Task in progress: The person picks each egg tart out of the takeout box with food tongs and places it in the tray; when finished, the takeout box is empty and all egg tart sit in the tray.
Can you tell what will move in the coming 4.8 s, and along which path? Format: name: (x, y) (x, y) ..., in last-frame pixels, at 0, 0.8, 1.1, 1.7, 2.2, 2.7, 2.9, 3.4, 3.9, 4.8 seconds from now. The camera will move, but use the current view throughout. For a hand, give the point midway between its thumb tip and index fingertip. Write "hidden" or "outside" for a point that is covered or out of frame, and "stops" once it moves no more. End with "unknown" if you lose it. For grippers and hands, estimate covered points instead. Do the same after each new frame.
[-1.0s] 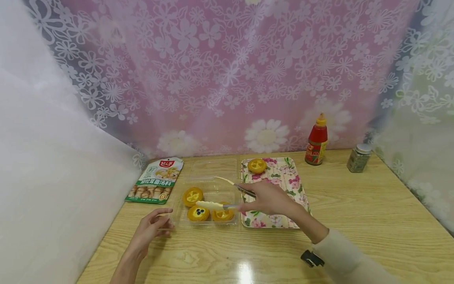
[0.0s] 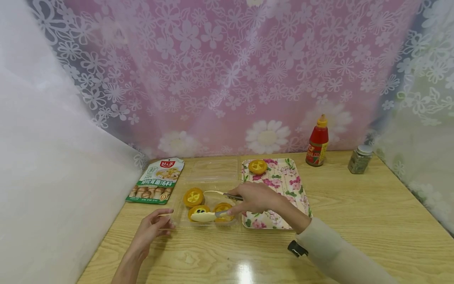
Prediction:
food tongs with cream tips: (231, 204) (228, 208) (228, 209) (229, 208) (229, 205) (233, 196) (238, 190) (252, 174) (276, 166) (312, 169)
egg tart with blueberries: (199, 213) (199, 213) (199, 212) (198, 214) (197, 212) (198, 200) (202, 193) (214, 174) (241, 162) (281, 160)
right hand: (231, 203) (228, 207) (228, 210) (230, 212) (231, 207) (237, 196) (241, 189) (256, 174) (281, 166) (317, 170)

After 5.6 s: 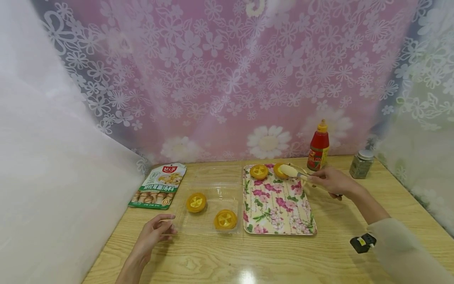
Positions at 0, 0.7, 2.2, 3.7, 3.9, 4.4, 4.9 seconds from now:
food tongs with cream tips: (309, 177) (309, 177) (287, 179) (251, 202) (249, 205) (247, 206) (242, 205)
right hand: (313, 178) (312, 178) (292, 178) (254, 203) (252, 205) (247, 208) (245, 205)

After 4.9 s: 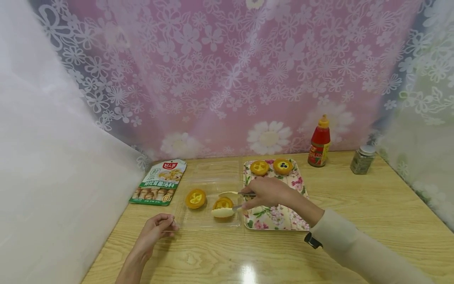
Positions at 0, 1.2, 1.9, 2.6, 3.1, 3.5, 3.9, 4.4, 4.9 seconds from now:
food tongs with cream tips: (243, 201) (243, 203) (244, 196) (273, 168) (294, 167) (298, 172) (294, 182) (288, 186) (286, 187)
egg tart with yellow fruit: (223, 207) (224, 207) (217, 195) (242, 162) (267, 158) (272, 166) (269, 176) (266, 182) (265, 184)
right hand: (245, 201) (245, 207) (243, 196) (273, 167) (296, 164) (301, 172) (295, 181) (291, 185) (288, 187)

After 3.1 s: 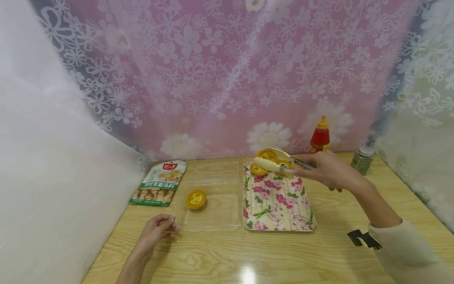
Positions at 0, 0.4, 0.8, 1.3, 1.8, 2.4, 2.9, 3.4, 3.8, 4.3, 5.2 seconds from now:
food tongs with cream tips: (294, 167) (297, 173) (293, 182) (288, 187) (286, 188) (285, 189) (287, 186) (280, 184) (266, 192) (250, 198) (231, 203)
egg tart with yellow fruit: (267, 159) (272, 166) (268, 176) (266, 182) (264, 185) stops
right hand: (296, 165) (301, 173) (295, 181) (290, 186) (287, 188) (288, 189) (288, 185) (283, 182) (268, 189) (251, 196) (231, 204)

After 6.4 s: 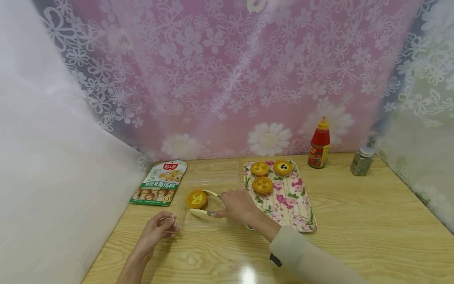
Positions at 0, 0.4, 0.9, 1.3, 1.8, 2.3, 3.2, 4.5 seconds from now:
food tongs with cream tips: (221, 206) (219, 207) (220, 207) (222, 205) (229, 201) (241, 201) (280, 198) (312, 197)
egg tart with yellow fruit: (197, 200) (197, 200) (197, 201) (199, 197) (204, 190) (215, 187) (255, 179) (288, 182)
right hand: (226, 213) (223, 214) (225, 213) (226, 209) (232, 202) (243, 201) (284, 196) (314, 198)

